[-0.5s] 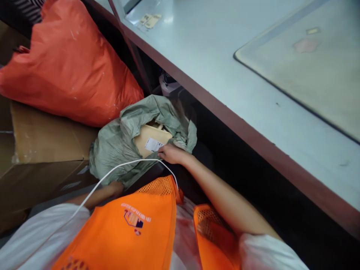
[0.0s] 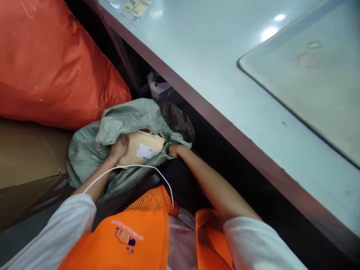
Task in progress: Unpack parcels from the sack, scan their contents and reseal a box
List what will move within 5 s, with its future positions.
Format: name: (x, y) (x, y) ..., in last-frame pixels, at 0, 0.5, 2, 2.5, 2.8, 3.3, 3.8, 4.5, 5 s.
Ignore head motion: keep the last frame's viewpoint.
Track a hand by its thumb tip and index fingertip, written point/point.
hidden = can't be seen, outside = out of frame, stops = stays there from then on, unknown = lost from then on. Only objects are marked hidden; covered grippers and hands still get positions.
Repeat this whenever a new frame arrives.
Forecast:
green woven sack: (115, 135) (122, 131) (131, 149) stops
yellow padded mailer: (140, 147) (136, 148) outside outside (358, 136) (336, 137) (329, 140) (336, 147) (340, 143)
right hand: (167, 157)/(169, 155) (164, 142)/(163, 142) unknown

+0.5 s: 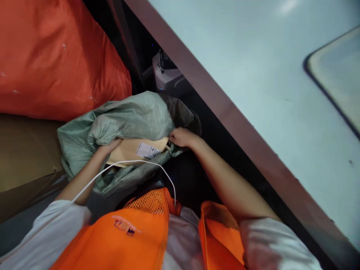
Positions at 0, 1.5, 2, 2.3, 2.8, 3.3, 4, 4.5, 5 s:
green woven sack: (121, 127) (137, 181) stops
yellow padded mailer: (138, 151) outside outside outside outside outside outside outside outside

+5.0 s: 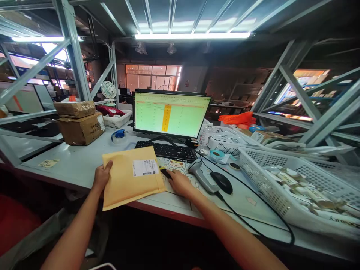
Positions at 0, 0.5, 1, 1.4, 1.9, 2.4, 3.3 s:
yellow padded mailer: (133, 176) (153, 162) (161, 165) (154, 166) (149, 173) (141, 181) outside
black and yellow utility knife: (166, 173) (186, 145) (185, 150) (198, 138) (178, 144) (181, 179) (189, 199)
left hand: (114, 162)/(113, 170) (153, 163)/(149, 165) (157, 161)/(150, 161) (136, 146)/(128, 156) (135, 153)/(135, 151) (103, 152)/(103, 163) outside
right hand: (169, 181)/(166, 172) (179, 153)/(181, 145) (176, 156)/(178, 153) (192, 142)/(192, 138) (180, 146)/(182, 144) (182, 182)/(185, 180) outside

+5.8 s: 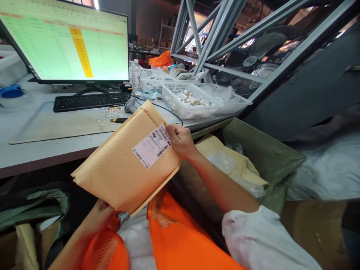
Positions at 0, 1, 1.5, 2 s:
yellow padded mailer: (129, 156) (178, 154) (206, 153) (206, 153)
flat tan cardboard product pack: hidden (77, 161) (90, 142) (87, 131)
left hand: (121, 201)/(123, 200) (61, 190)/(60, 179) (69, 147)/(71, 148) (65, 132)/(59, 128)

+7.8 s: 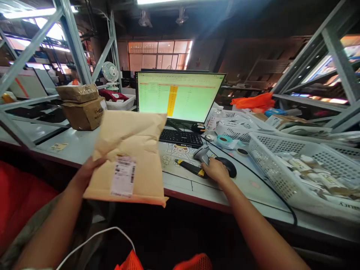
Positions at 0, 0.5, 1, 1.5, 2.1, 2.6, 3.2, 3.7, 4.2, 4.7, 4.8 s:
yellow padded mailer: (128, 157) (141, 167) (142, 169) (141, 167) (141, 168) (141, 168) (140, 144) (131, 149) (133, 160) (129, 151) (130, 152)
grey barcode scanner: (202, 156) (176, 152) (176, 146) (211, 187) stops
black and yellow utility knife: (191, 168) (191, 168) (191, 168) (191, 168) (191, 168) (191, 168) (182, 163) (170, 142) (132, 142) (186, 157) (183, 164)
left hand: (116, 160)/(119, 156) (126, 157)/(127, 158) (127, 156)/(128, 159) (124, 153)/(124, 155) (124, 152)/(123, 155) (129, 152)/(127, 156) (134, 128)/(132, 124) (102, 137)/(99, 136) (114, 142)/(113, 144) (114, 137)/(111, 132) (122, 134)/(120, 132)
right hand: (202, 164)/(208, 163) (193, 154)/(201, 160) (186, 156)/(189, 158) (199, 143)/(199, 138) (183, 141)/(185, 140) unknown

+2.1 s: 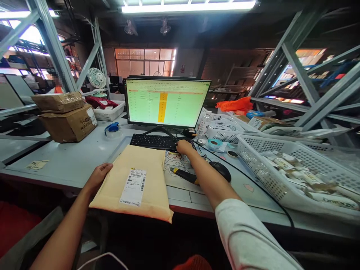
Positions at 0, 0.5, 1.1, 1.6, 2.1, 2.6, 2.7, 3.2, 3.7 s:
yellow padded mailer: (135, 182) (136, 182) (133, 159) (123, 165) (125, 181) (121, 169) (121, 170) (126, 177) (110, 171)
black and yellow utility knife: (184, 175) (184, 175) (178, 173) (167, 162) (124, 164) (182, 166) (179, 174) (197, 195) (197, 195)
left hand: (115, 166)/(114, 169) (120, 166)/(119, 170) (125, 141)/(122, 137) (87, 155)/(84, 153) (101, 163)/(101, 164) (102, 154)/(99, 148) (112, 150)/(109, 147) (116, 154)/(119, 157) (81, 135)/(78, 141)

